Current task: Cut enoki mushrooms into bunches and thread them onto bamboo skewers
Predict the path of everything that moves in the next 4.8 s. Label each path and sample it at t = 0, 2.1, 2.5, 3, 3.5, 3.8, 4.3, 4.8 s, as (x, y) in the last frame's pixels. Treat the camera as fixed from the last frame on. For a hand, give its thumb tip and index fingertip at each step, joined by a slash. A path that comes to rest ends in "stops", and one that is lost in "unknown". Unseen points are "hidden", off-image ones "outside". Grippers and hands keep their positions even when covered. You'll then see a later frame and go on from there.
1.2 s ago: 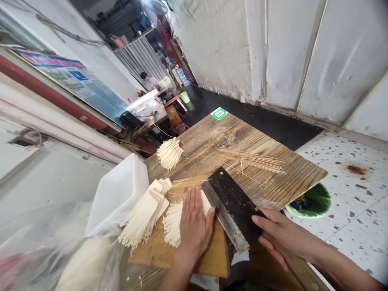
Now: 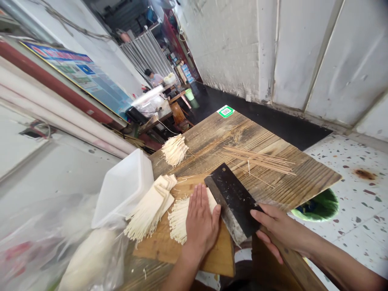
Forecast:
cleaver with dark blade and wooden handle: (241, 208) (185, 225) (236, 223) (226, 221) (201, 238) (218, 235) (225, 225) (228, 224)
flat bunch of enoki mushrooms: (183, 217) (183, 217) (195, 208) (187, 209) (164, 220) (182, 217) (189, 219) (191, 219)
right hand: (245, 210)/(255, 226) (187, 264)/(191, 250) (234, 244)/(240, 239) (222, 242)/(229, 233) (199, 274)/(210, 258) (216, 257)/(223, 243) (232, 244)/(235, 237) (236, 243)/(237, 236)

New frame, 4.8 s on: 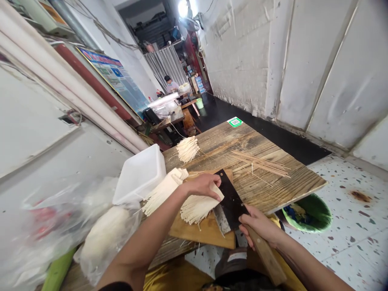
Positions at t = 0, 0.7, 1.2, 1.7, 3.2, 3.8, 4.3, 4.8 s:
cleaver with dark blade and wooden handle: (233, 207) (232, 206) (230, 207) (227, 207) (249, 205) stops
flat bunch of enoki mushrooms: (200, 205) (199, 205) (196, 201) (149, 201) (160, 194) stops
left hand: (222, 203)/(221, 189) (216, 202)/(217, 197) (204, 194)/(207, 191) (145, 190)/(148, 188) (221, 201)/(215, 182) stops
right hand: (239, 221)/(240, 217) (234, 214)/(240, 218) (234, 214)/(240, 219) (234, 214)/(241, 219) (258, 205)/(260, 216) (259, 209)/(261, 218) (259, 209)/(264, 218) (256, 212)/(262, 223)

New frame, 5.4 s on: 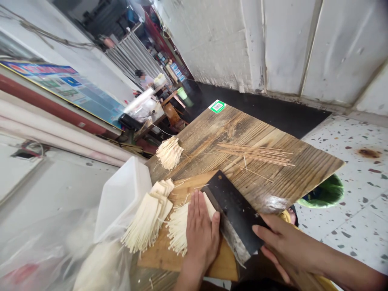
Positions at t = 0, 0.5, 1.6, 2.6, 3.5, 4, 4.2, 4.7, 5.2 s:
cleaver with dark blade and wooden handle: (239, 221) (219, 210) (212, 232) (212, 224) (213, 222) (240, 210) (245, 214) (245, 218) (247, 222)
flat bunch of enoki mushrooms: (183, 224) (184, 224) (181, 225) (177, 231) (133, 227) (142, 222) stops
left hand: (213, 214)/(201, 193) (211, 212)/(199, 193) (208, 221)/(199, 195) (175, 229)/(184, 212) (132, 214)/(140, 208) (181, 217)/(172, 195) (211, 220)/(198, 195) (212, 216)/(204, 195) (211, 216)/(204, 195)
right hand: (243, 226)/(251, 236) (231, 226)/(235, 232) (216, 246)/(215, 245) (219, 238)/(228, 233) (219, 234)/(229, 234) (252, 220)/(264, 223) (257, 223)/(266, 228) (259, 228)/(266, 235) (261, 232)/(267, 238)

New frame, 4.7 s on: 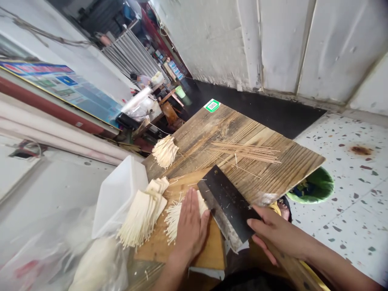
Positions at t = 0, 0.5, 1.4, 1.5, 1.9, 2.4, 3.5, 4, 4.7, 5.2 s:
cleaver with dark blade and wooden handle: (233, 212) (234, 216) (232, 215) (230, 214) (229, 218) (211, 212) hidden hidden (207, 220) (210, 213)
flat bunch of enoki mushrooms: (178, 217) (178, 217) (178, 217) (178, 217) (178, 217) (176, 222) (172, 224) (169, 225) (87, 244) (129, 223)
left hand: (204, 211)/(196, 191) (203, 211)/(196, 191) (204, 212)/(196, 192) (205, 212)/(196, 192) (204, 212)/(195, 192) (203, 210)/(192, 190) (198, 213)/(198, 190) (185, 207)/(191, 192) (77, 246)/(90, 233) (142, 206)/(138, 197)
right hand: (245, 222)/(251, 227) (247, 225)/(252, 231) (243, 226)/(250, 233) (237, 223)/(245, 229) (238, 228)/(246, 235) (221, 229)/(223, 230) unknown

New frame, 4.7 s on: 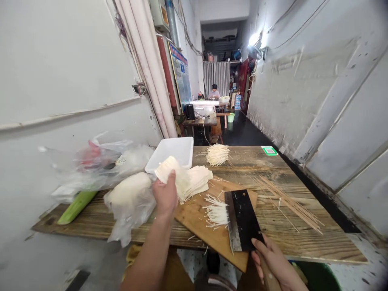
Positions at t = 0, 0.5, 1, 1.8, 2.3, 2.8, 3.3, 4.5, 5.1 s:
cleaver with dark blade and wooden handle: (244, 226) (261, 222) (281, 236) (278, 239) (277, 239) (271, 235) (266, 235) (261, 251) (260, 248)
flat bunch of enoki mushrooms: (173, 175) (181, 182) (184, 183) stops
left hand: (173, 172)/(171, 169) (194, 178)/(192, 170) (241, 220)/(241, 197) (241, 226)/(244, 204) (241, 225)/(243, 204) (240, 225)/(241, 203) (241, 224)/(236, 203) (230, 214)/(237, 205) (230, 207)/(236, 200)
right hand: (247, 238)/(253, 246) (266, 234)/(270, 244) (282, 253)/(283, 264) (280, 257)/(281, 265) (276, 255)/(280, 266) (270, 252)/(273, 263) (266, 256)/(269, 264) (264, 264)/(266, 269) (265, 264)/(268, 271)

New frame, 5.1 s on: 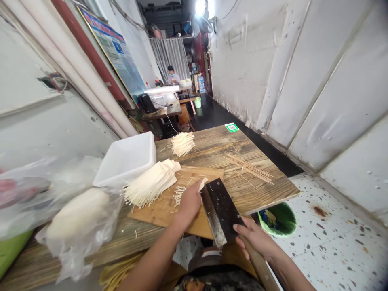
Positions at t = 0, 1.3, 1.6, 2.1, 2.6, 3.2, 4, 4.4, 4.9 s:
cleaver with dark blade and wooden handle: (224, 215) (241, 145) (237, 143) (234, 145) (232, 149) stops
flat bunch of enoki mushrooms: (189, 192) (170, 195) (172, 202) (171, 206) (167, 213) (155, 228) (162, 227) stops
bamboo skewer: hidden hidden hidden hidden hidden (216, 156) (190, 209) stops
left hand: (199, 189)/(204, 181) (167, 182)/(172, 176) (170, 188)/(175, 181) (169, 191)/(174, 187) (167, 197)/(171, 191) (159, 207)/(164, 202) (172, 210)/(176, 207) stops
right hand: (231, 225)/(236, 229) (251, 156)/(255, 151) (246, 154)/(248, 149) (242, 155)/(245, 151) (228, 170)/(230, 165) (219, 165)/(220, 165) (204, 214)/(195, 211) (220, 210)/(201, 206) (220, 212)/(202, 208)

